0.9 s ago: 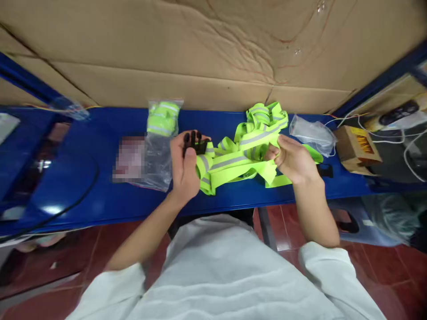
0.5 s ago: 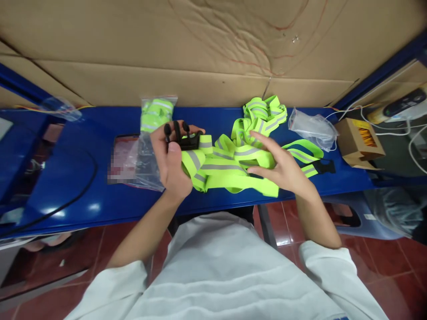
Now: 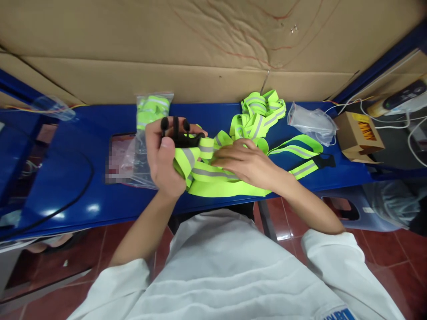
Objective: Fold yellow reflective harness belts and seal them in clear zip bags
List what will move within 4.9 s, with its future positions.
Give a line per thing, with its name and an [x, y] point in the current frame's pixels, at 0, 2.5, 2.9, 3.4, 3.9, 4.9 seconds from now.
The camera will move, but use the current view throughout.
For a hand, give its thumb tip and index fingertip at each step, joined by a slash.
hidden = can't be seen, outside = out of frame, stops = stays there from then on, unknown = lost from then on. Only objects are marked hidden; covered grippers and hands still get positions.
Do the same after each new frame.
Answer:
yellow reflective harness belt with black buckle: [223, 171] hidden [241, 185] [240, 186] [240, 187] [238, 184]

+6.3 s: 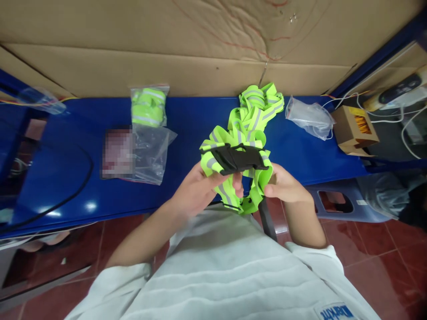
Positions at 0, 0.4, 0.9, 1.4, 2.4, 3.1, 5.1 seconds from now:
yellow reflective harness belt with black buckle: [238, 171] [240, 167] [238, 176] [237, 178] [235, 183] [238, 189] [227, 189]
left hand: [237, 173]/[237, 177] [237, 164]/[228, 178] [243, 186]/[232, 160] [242, 198]/[243, 170] [257, 209]/[255, 197] [247, 214]/[245, 215] unknown

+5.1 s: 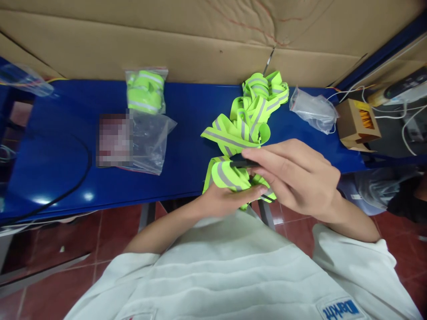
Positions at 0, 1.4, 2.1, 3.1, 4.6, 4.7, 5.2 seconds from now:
yellow reflective harness belt with black buckle: [235, 178] [250, 180] [237, 182] [236, 183] [230, 195] [230, 193] [263, 151]
right hand: [261, 172]/[239, 160] [245, 163]/[240, 167] [234, 182]/[227, 162] [232, 193]/[226, 162] [226, 200]/[223, 166] [226, 194]/[224, 164] [262, 164]/[273, 129]

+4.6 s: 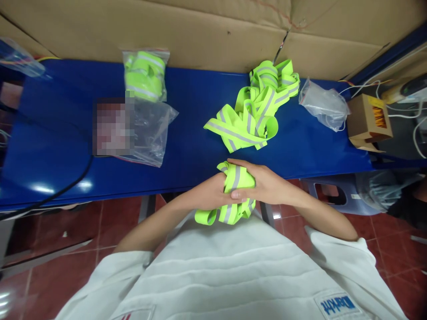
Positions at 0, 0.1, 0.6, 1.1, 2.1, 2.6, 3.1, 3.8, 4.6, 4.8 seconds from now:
yellow reflective harness belt with black buckle: [234, 191] [234, 189] [273, 147] [275, 166] [254, 154] [248, 158] [246, 167] [249, 165] [257, 153] [251, 163]
left hand: [250, 199]/[253, 188] [249, 198]/[252, 186] [226, 178]/[228, 165] [213, 163]/[222, 156] [254, 183]/[245, 116] [263, 181]/[264, 156] [251, 185]/[252, 168] [252, 182]/[249, 167] [239, 183]/[244, 183] [238, 186]/[236, 183]
right hand: [229, 197]/[226, 161] [229, 190]/[228, 159] [271, 160]/[285, 123] [273, 178]/[287, 145] [254, 161]/[261, 119] [241, 155]/[245, 118] [245, 156]/[244, 151] [252, 143]/[253, 144] [259, 138]/[264, 131] [257, 138]/[244, 147]

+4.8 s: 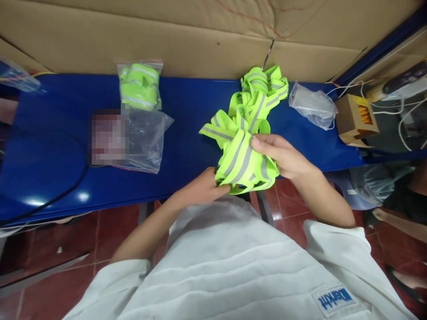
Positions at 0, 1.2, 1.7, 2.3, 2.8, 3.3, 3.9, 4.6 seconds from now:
yellow reflective harness belt with black buckle: [245, 164] [231, 168] [229, 168] [242, 174] [228, 177] [234, 177] [237, 167] [234, 167]
clear zip bag: [143, 140] [143, 140] [143, 140] [143, 140] [158, 147] [161, 157] [165, 125] [185, 124]
left hand: [234, 188]/[232, 186] [231, 179]/[233, 171] [224, 175]/[212, 153] [121, 163]/[125, 146] [195, 180]/[201, 175] [205, 188]/[215, 177] [210, 190]/[199, 180] [198, 164]/[183, 162]
right hand: [247, 141]/[238, 150] [231, 176]/[234, 157] [222, 181]/[229, 154] [237, 182]/[244, 166] [222, 182]/[228, 168] [227, 182]/[228, 162] [228, 170]/[234, 154] [230, 170]/[233, 154]

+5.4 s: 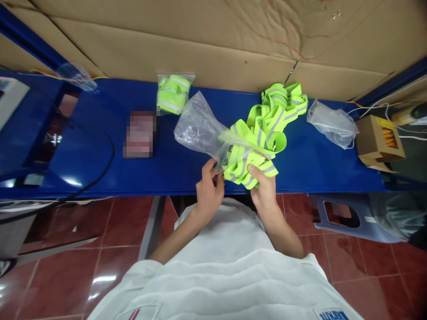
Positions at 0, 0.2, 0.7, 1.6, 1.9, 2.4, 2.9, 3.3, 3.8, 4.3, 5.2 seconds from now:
yellow reflective harness belt with black buckle: [248, 165] [246, 165] [247, 168] [237, 166] [233, 169] [236, 171] [218, 166] [218, 166] [213, 169] [221, 169] [219, 164]
clear zip bag: [202, 132] [201, 140] [191, 145] [163, 159] [171, 156] [186, 158] [176, 151] [192, 152] [190, 145] [196, 156] [212, 162]
left hand: [221, 175]/[215, 161] [223, 177]/[216, 163] [219, 187]/[206, 164] [207, 165]/[199, 150] [220, 176]/[208, 153] [227, 180]/[220, 161] [215, 170]/[213, 151] [216, 170]/[224, 162] [213, 182]/[220, 158] [209, 181]/[225, 160] [223, 168]/[225, 164]
right hand: [248, 165]/[251, 154] [245, 164]/[250, 152] [248, 170]/[250, 157] [231, 169]/[250, 159] [220, 179]/[236, 152] [232, 168]/[243, 157] [221, 181]/[233, 158] [216, 181]/[235, 167] [223, 182]/[228, 159] [227, 180]/[235, 166] [233, 171]/[246, 155]

